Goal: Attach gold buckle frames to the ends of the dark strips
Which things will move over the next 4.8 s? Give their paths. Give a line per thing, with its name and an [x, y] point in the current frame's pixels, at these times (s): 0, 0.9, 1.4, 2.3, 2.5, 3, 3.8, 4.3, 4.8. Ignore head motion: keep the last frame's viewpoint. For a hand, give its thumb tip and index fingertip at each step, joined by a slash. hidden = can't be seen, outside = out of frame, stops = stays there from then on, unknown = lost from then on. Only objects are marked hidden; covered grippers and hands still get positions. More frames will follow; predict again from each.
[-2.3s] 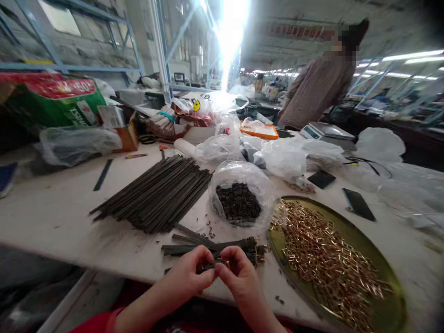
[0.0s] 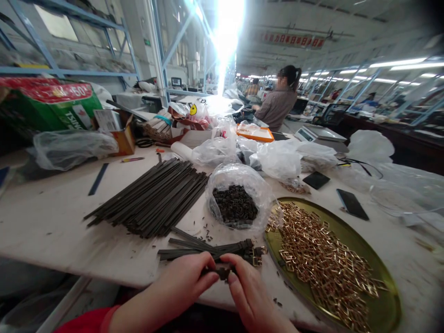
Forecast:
dark strip with gold buckle: [216, 272] [202, 262] hidden hidden hidden hidden hidden hidden hidden
dark strip: hidden hidden [216, 243] [204, 242] [205, 245] [206, 248] [205, 253] [205, 261] [210, 266]
small dark keeper loop: hidden hidden hidden [230, 217] [228, 224] [232, 232] [227, 237] [218, 250] [215, 264]
left hand: [214, 272]/[215, 272] [177, 198]/[180, 198] [214, 243]/[219, 250] [206, 246]/[212, 240] [205, 247]/[211, 241] [194, 257]/[209, 241] [200, 257]/[207, 254] [207, 265]/[210, 278] [208, 271]/[210, 286]
right hand: [232, 276]/[222, 260] [238, 235]/[240, 219] [227, 216]/[225, 218] [233, 214]/[228, 213] [231, 225]/[228, 224] [234, 234]/[232, 227] [229, 236]/[228, 232] [220, 250]/[218, 246] [215, 265]/[214, 261]

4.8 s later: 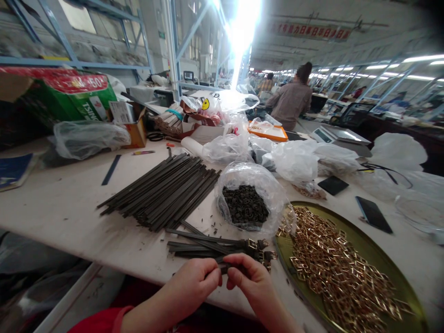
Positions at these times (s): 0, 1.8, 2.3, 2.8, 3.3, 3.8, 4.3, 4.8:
dark strip: [221, 268] [226, 276] [229, 267] [232, 259] [210, 259] [207, 256] [207, 256] [206, 261]
left hand: [218, 273]/[219, 290] [230, 290]/[224, 302] unknown
right hand: [226, 268]/[224, 263] [236, 281]/[235, 271] [284, 244]/[279, 246] [305, 225]/[301, 226] [227, 265]/[228, 267] [217, 256]/[218, 253] [227, 258]/[222, 252] [224, 266]/[223, 262]

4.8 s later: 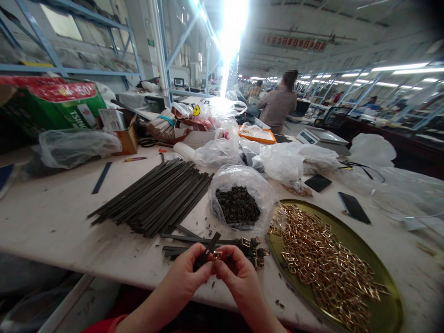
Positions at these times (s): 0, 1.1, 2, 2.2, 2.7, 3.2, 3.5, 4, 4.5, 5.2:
dark strip: [201, 259] [205, 263] [213, 261] [212, 266] [206, 269] [201, 278] [202, 282] [206, 273] [204, 271] [212, 269]
gold buckle frame: [217, 255] [217, 263] [229, 255] [218, 267] [216, 266] [211, 278] [215, 280] [217, 270] [215, 264] [217, 255]
left hand: [217, 263]/[210, 267] [217, 266]/[214, 269] [214, 263]/[218, 265] [217, 268]/[219, 271] [220, 269]/[213, 276] [215, 277]/[210, 284] [215, 282]/[211, 286] [217, 274]/[216, 280] [214, 265]/[216, 269] [231, 266]/[228, 274]
right hand: [218, 262]/[218, 260] [218, 265]/[217, 259] [232, 256]/[228, 246] [224, 266]/[219, 260] [220, 265]/[221, 270] [213, 286]/[213, 285] [220, 282]/[219, 290] [219, 273]/[224, 270] [224, 277]/[216, 264] [223, 257]/[219, 253]

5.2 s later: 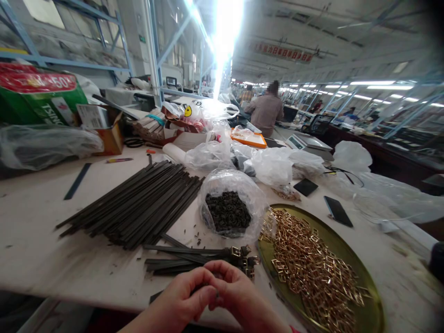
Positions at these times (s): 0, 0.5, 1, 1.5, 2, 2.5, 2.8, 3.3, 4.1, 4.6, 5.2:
dark strip: [197, 290] [198, 266] [198, 279] [191, 252] [193, 264] [193, 271] [196, 271] [192, 276] [190, 296] [199, 298] [197, 305]
gold buckle frame: [203, 274] [205, 267] [205, 279] [204, 274] [203, 270] [201, 265] [207, 260] [207, 268] [214, 290] [217, 293] [223, 288]
small dark keeper loop: hidden hidden hidden [213, 240] [207, 255] [204, 262] [204, 269] [205, 271] hidden hidden hidden
left hand: [219, 287]/[216, 296] [211, 256]/[203, 268] [209, 273]/[204, 275] [206, 245]/[203, 250] [202, 263]/[205, 262] [200, 276]/[204, 258] [202, 276]/[206, 253] [201, 273]/[200, 277] [194, 302]/[194, 302] [202, 305]/[195, 303] [198, 309]/[195, 306]
right hand: [210, 276]/[207, 268] [232, 216]/[231, 216] [232, 222]/[230, 220] [214, 239]/[218, 242] [208, 260]/[208, 260] [206, 262]/[203, 266] [208, 265]/[204, 262] [209, 271]/[204, 262] [201, 304]/[205, 286] [204, 302]/[207, 295] [209, 288]/[210, 291]

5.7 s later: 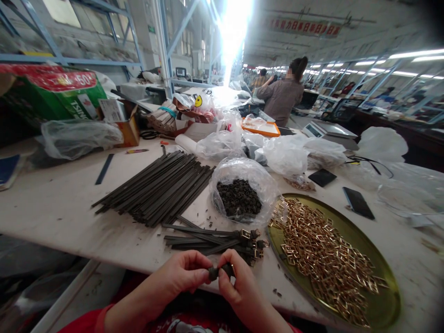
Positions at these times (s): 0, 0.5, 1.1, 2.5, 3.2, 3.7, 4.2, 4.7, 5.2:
dark strip: [210, 274] [213, 278] [219, 271] [199, 254] hidden hidden hidden hidden hidden
dark strip: hidden hidden hidden hidden [214, 250] [208, 229] [203, 231] [206, 237] [210, 244]
small dark keeper loop: hidden hidden hidden hidden hidden hidden [240, 196] [233, 216] [241, 225]
left hand: [215, 274]/[212, 270] [220, 280]/[212, 287] [222, 277]/[219, 288] [197, 202]/[197, 204] [196, 266]/[201, 267] [215, 225]/[218, 227] [209, 231]/[215, 231] [205, 245]/[216, 238] [208, 253]/[218, 243]
right hand: [221, 274]/[219, 272] [221, 279]/[219, 279] [229, 271]/[222, 256] [232, 247]/[230, 228] [256, 216]/[253, 217] [242, 194]/[243, 193] [242, 198]/[240, 197] [235, 215]/[232, 213] [237, 224]/[238, 222]

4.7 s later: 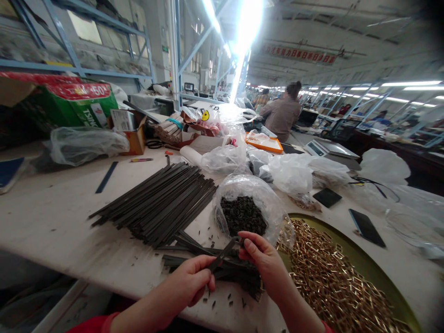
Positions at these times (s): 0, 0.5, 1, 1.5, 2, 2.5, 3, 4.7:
dark strip: [212, 265] [217, 273] [220, 279] [219, 277] [221, 280] [219, 283] [219, 281] [232, 279]
small dark keeper loop: [241, 241] [250, 253] [251, 262] [245, 263] [242, 265] [245, 272] hidden hidden
left hand: [213, 277]/[223, 266] [215, 286]/[225, 272] [216, 285]/[224, 272] [211, 280]/[220, 263] [218, 284]/[215, 305] [219, 286]/[220, 302] [220, 285]/[221, 294] unknown
right hand: [245, 241]/[240, 236] [247, 252]/[247, 247] [251, 263]/[249, 256] [249, 267]/[249, 263] [246, 270]/[246, 263] [247, 272]/[246, 263] [249, 264]/[242, 256] [249, 287]/[246, 281]

